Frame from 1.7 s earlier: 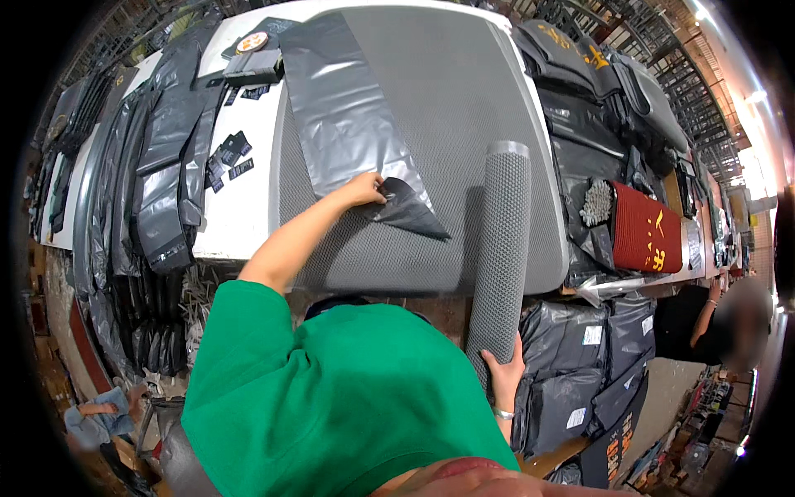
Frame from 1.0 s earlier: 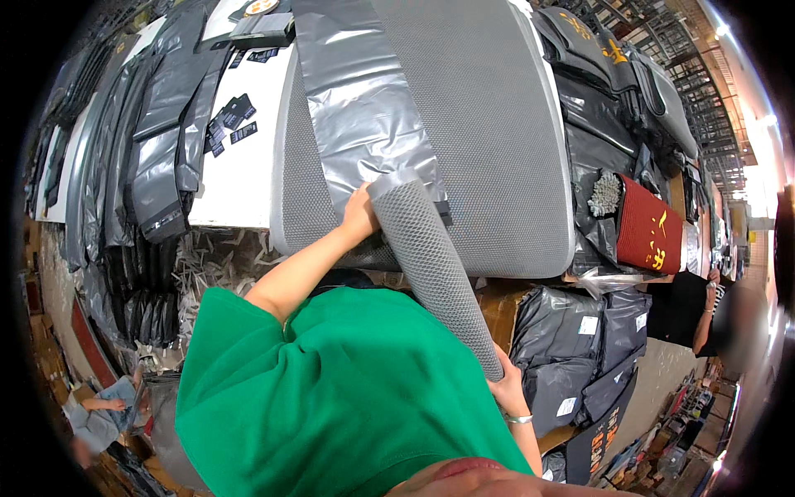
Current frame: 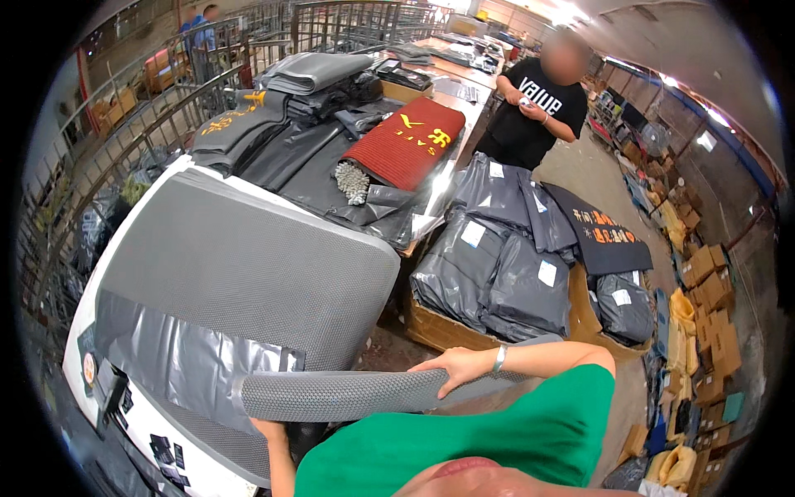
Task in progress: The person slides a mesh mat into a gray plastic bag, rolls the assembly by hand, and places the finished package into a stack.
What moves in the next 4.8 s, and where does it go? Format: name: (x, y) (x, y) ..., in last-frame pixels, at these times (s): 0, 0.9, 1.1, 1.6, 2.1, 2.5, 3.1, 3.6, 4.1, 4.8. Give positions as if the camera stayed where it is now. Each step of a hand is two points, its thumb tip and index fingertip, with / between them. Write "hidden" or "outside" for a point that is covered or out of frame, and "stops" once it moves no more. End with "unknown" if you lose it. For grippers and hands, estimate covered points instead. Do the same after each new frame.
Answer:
gray mesh mat: (373, 394) (362, 395) (343, 395) (305, 363) (263, 350) (279, 393) (310, 425) hidden hidden hidden
long gray plastic bag: (186, 358) (161, 359) (168, 367) (179, 376) (129, 301) (168, 299) (202, 339) (208, 333) (213, 329) (206, 333)
left hand: (273, 396)/(262, 388) (229, 391)/(232, 387) (237, 406)/(222, 403) (300, 388)/(297, 389) (229, 362)/(235, 362) (238, 391)/(240, 390) (265, 434)/(262, 431) (249, 438)/(243, 426) unknown
right hand: (443, 398)/(409, 371) (413, 400)/(385, 375) (403, 396)/(381, 376) (325, 357)/(322, 345) (198, 293)/(199, 288) (236, 341)/(244, 328) (288, 377)/(282, 375) (313, 368)/(311, 369) (311, 375)/(308, 370) (305, 378)/(304, 373)

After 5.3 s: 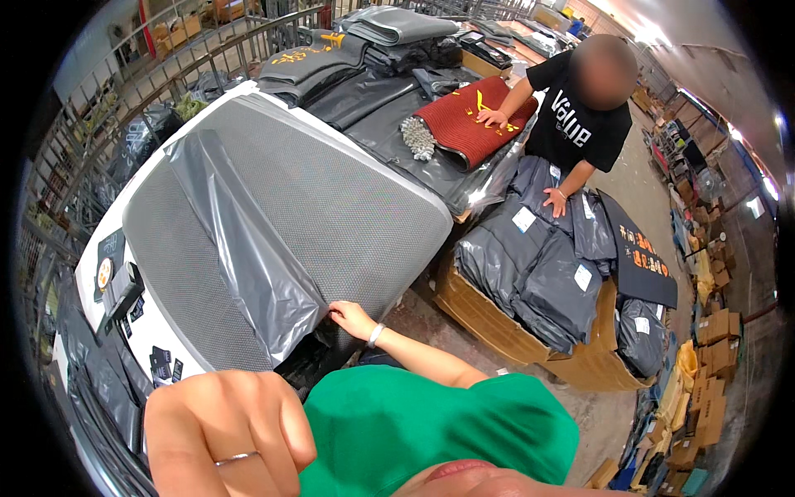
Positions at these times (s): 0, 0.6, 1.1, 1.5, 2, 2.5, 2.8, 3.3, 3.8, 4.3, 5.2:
right hand: (330, 314)/(329, 310) (325, 319)/(328, 307) (329, 311)/(329, 302) (349, 322)/(347, 314) (347, 326)/(353, 329) (348, 329)/(342, 329) (348, 333)/(347, 329) (355, 333)/(357, 337) (350, 331)/(344, 332) (362, 332)/(356, 334) (334, 292)/(332, 291)

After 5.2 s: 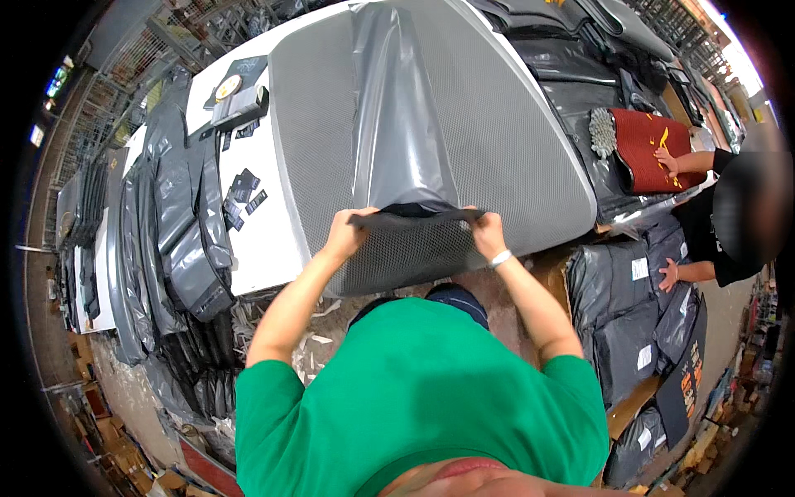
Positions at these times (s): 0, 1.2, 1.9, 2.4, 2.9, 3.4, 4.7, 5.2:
long gray plastic bag: (397, 118) (405, 105) (388, 128) (348, 272) (157, 257) (127, 277) (166, 235) (181, 239)
left hand: (377, 224)/(381, 216) (378, 195)/(358, 183) (372, 228)/(343, 220) (307, 417)/(304, 421) (179, 401)/(180, 403) (149, 324)/(136, 324) (167, 282)/(157, 288) (192, 334)/(209, 344)
right hand: (463, 218)/(462, 216) (432, 210)/(440, 193) (401, 249)/(404, 245) (369, 230)/(353, 239) (164, 210)/(158, 221) (309, 222)/(310, 221) (416, 278)/(417, 238) (379, 232)/(383, 216)

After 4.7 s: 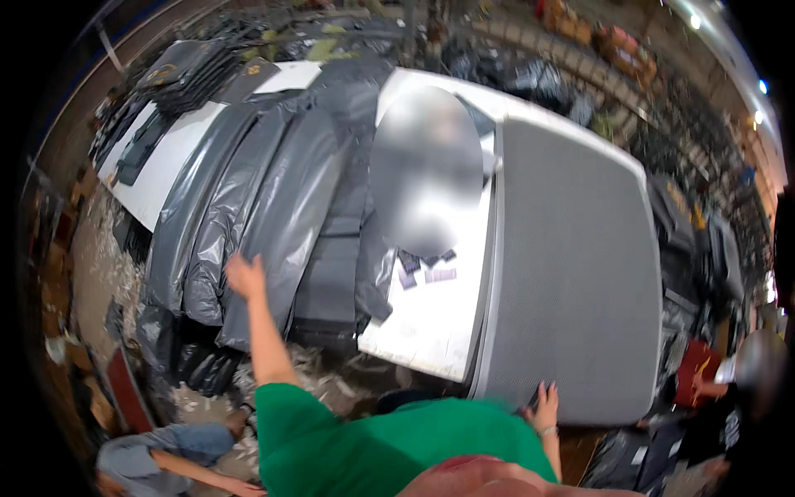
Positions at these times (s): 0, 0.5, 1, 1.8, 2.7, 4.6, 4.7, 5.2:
long gray plastic bag: (292, 211) (299, 224) (285, 231) (227, 235) (237, 174) stops
gray mesh mat: (574, 267) (574, 267) (574, 267) (574, 267) (575, 297) (583, 316) (598, 320) (660, 373)
small black label card: hidden hidden hidden hidden hidden (586, 311) (586, 311) (610, 327)
left hand: (259, 260)/(240, 255) (244, 324)/(249, 339) (277, 336)/(282, 348) (186, 351)/(181, 341) (369, 304)/(361, 288) (515, 437)/(507, 427) (536, 436)/(527, 433) (565, 456)/(563, 430)
right hand: (523, 412)/(543, 385) (534, 373)/(538, 359) (426, 347)/(417, 342) (254, 185)/(252, 189) (536, 410)/(545, 399) (631, 412)/(631, 416) (645, 412)/(640, 412) (696, 421)/(694, 411)

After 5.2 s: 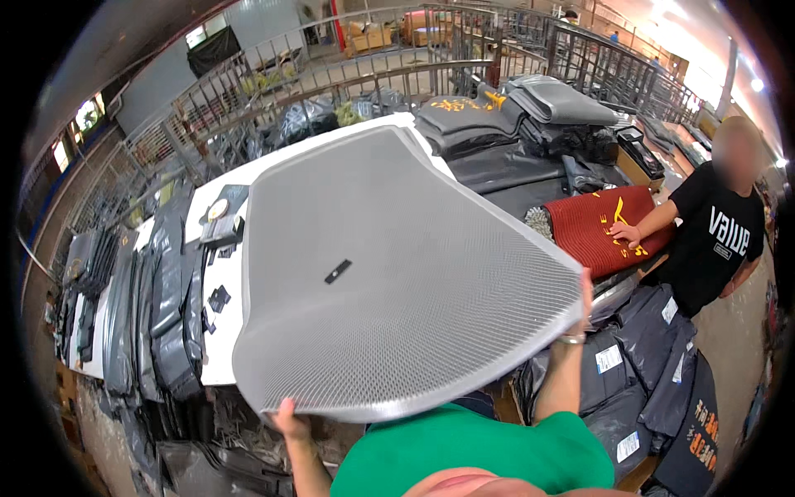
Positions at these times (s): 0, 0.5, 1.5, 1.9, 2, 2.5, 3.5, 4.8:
gray mesh mat: (385, 273) (421, 261) (379, 212) (352, 166) (349, 162) (349, 132) (311, 204) (237, 347)
left hand: (285, 405)/(276, 379) (278, 258)/(287, 246) (338, 332)/(336, 315) (343, 302)/(339, 291) (352, 297)/(347, 283) (354, 234)/(354, 219) (330, 352)/(336, 319) (182, 283)/(195, 279)
right hand: (586, 274)/(565, 267) (504, 223)/(499, 209) (420, 296)/(431, 288) (402, 287)/(410, 279) (399, 266)/(407, 259) (383, 199)/(390, 193) (370, 308)/(367, 297) (351, 371)/(343, 336)

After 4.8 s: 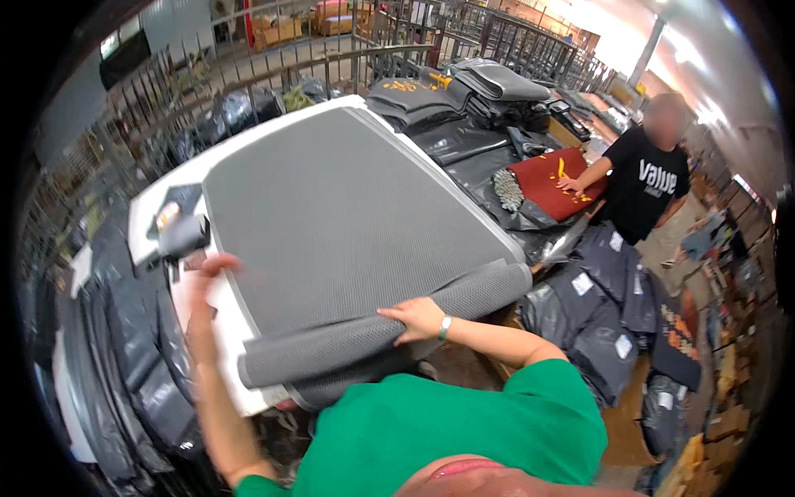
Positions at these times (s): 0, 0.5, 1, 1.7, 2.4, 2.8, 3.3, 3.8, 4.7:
gray mesh mat: (385, 329) (356, 318) (346, 319) (360, 279) (359, 270) (358, 266) (370, 285) (446, 275) (426, 324)
long gray plastic bag: (137, 342) (137, 342) (138, 349) (139, 360) (145, 386) (158, 390) (144, 382) (191, 282) (229, 291)
left hand: (203, 296)/(222, 284) (143, 410)/(156, 379) unknown
right hand: (392, 344)/(374, 310) (376, 346)/(377, 306) (383, 338)/(385, 303) (391, 319)/(410, 291) (403, 323)/(418, 294) (396, 315)/(415, 286) (398, 312)/(413, 291) (495, 322)/(491, 304) (502, 330)/(488, 318)

